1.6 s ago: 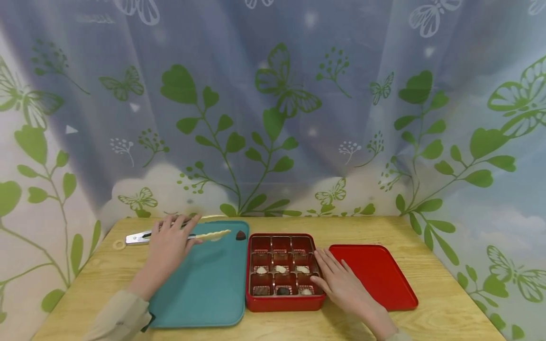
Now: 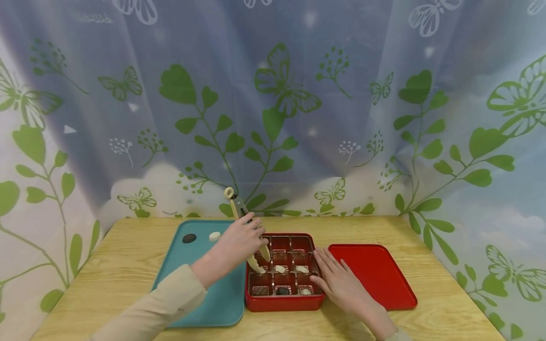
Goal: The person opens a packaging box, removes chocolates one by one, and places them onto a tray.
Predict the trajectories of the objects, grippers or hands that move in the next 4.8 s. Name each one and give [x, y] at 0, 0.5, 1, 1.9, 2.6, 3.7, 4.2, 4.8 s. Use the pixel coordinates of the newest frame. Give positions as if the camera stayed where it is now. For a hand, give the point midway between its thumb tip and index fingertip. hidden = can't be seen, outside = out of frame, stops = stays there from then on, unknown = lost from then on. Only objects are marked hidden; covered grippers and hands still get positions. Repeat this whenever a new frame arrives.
metal tongs with cream tips: [246, 227] [252, 230] [243, 232] [199, 233] [137, 244] [125, 254] [142, 250] [172, 242]
white heart-shaped chocolate: [262, 270] [262, 270] [264, 268] [252, 249] [198, 248] [183, 255] stops
left hand: [259, 238] [260, 245] [257, 242] [231, 237] [178, 241] [166, 247] [184, 243] [210, 239]

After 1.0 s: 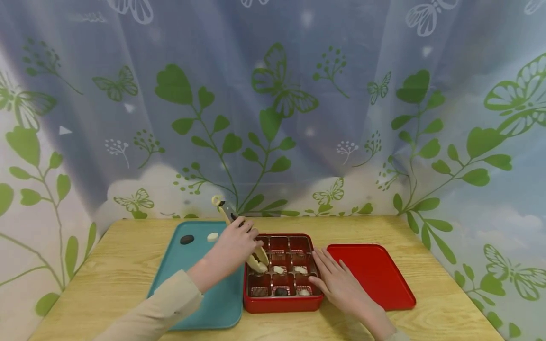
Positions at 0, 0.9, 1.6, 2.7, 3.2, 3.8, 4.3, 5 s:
metal tongs with cream tips: [241, 233] [196, 234] [134, 245] [121, 256] [139, 251] [169, 244] [204, 234] [247, 229]
white heart-shaped chocolate: [262, 269] [250, 250] [195, 250] [180, 257] stops
left hand: [255, 243] [229, 238] [175, 242] [163, 248] [182, 245] [208, 240] [238, 235] [270, 236]

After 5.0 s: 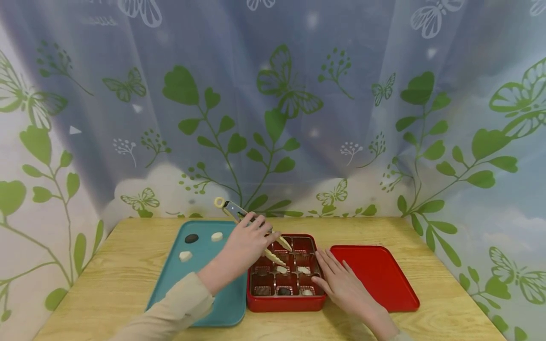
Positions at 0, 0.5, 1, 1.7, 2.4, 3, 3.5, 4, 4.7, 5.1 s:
metal tongs with cream tips: [251, 228] [270, 230] [269, 235] [276, 234] [276, 234] [278, 232] [271, 231] [242, 232] [183, 236] [162, 242]
white triangular chocolate: [281, 270] [281, 270] [281, 270] [281, 270] [281, 270] [281, 270] [285, 268] [282, 258] [235, 248] [212, 254]
left hand: [273, 236] [281, 239] [280, 243] [283, 246] [282, 243] [284, 244] [281, 241] [267, 240] [217, 238] [198, 244]

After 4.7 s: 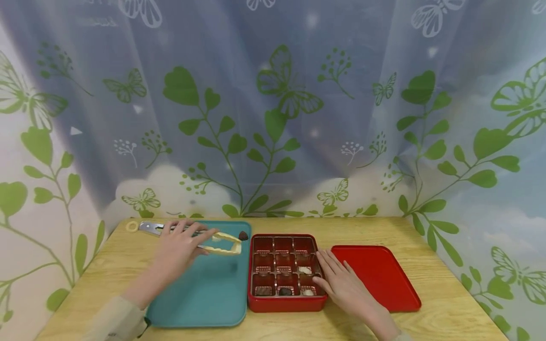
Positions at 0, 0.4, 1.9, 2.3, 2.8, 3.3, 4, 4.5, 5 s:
metal tongs with cream tips: [184, 236] [163, 243] [193, 244] [230, 237] [267, 236] [288, 230] [298, 236] [277, 236] [250, 232]
white triangular chocolate: [236, 248] [213, 254] hidden hidden [213, 256] stops
white oval chocolate: [305, 270] [305, 270] [305, 270] [305, 270] [305, 270] [305, 270] [305, 270] [310, 264] [295, 251]
left hand: [218, 238] [199, 245] [227, 242] [258, 240] [288, 241] [300, 241] [306, 251] [294, 241] [275, 236]

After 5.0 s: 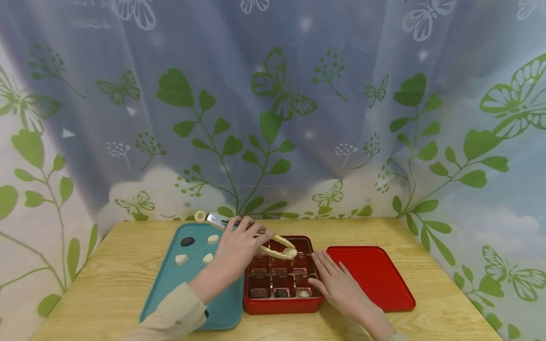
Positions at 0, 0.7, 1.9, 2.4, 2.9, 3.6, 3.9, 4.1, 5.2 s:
metal tongs with cream tips: [246, 234] [186, 238] [187, 245] [173, 254] [193, 251] [230, 254] [242, 257] [245, 259] [207, 254]
white oval chocolate: [290, 252] [238, 246] [234, 257] stops
brown rectangular chocolate: [258, 293] [258, 293] [258, 293] [258, 293] [258, 293] [258, 293] [258, 293] [258, 293] [260, 271]
left hand: [270, 237] [220, 238] [217, 242] [210, 249] [227, 253] [251, 262] [256, 265] [257, 267] [239, 258]

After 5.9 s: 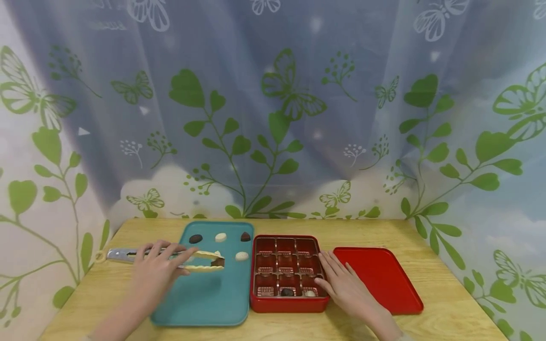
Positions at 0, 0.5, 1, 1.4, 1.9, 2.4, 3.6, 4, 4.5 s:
metal tongs with cream tips: [160, 259] [123, 270] [126, 275] [133, 272] [172, 262] [213, 250] [275, 252] [281, 254] [262, 252]
brown rectangular chocolate: [218, 262] [184, 273] [181, 282] stops
left hand: [199, 256] [168, 267] [168, 274] [177, 267] [212, 258] [245, 252] [289, 262] [289, 266] [280, 261]

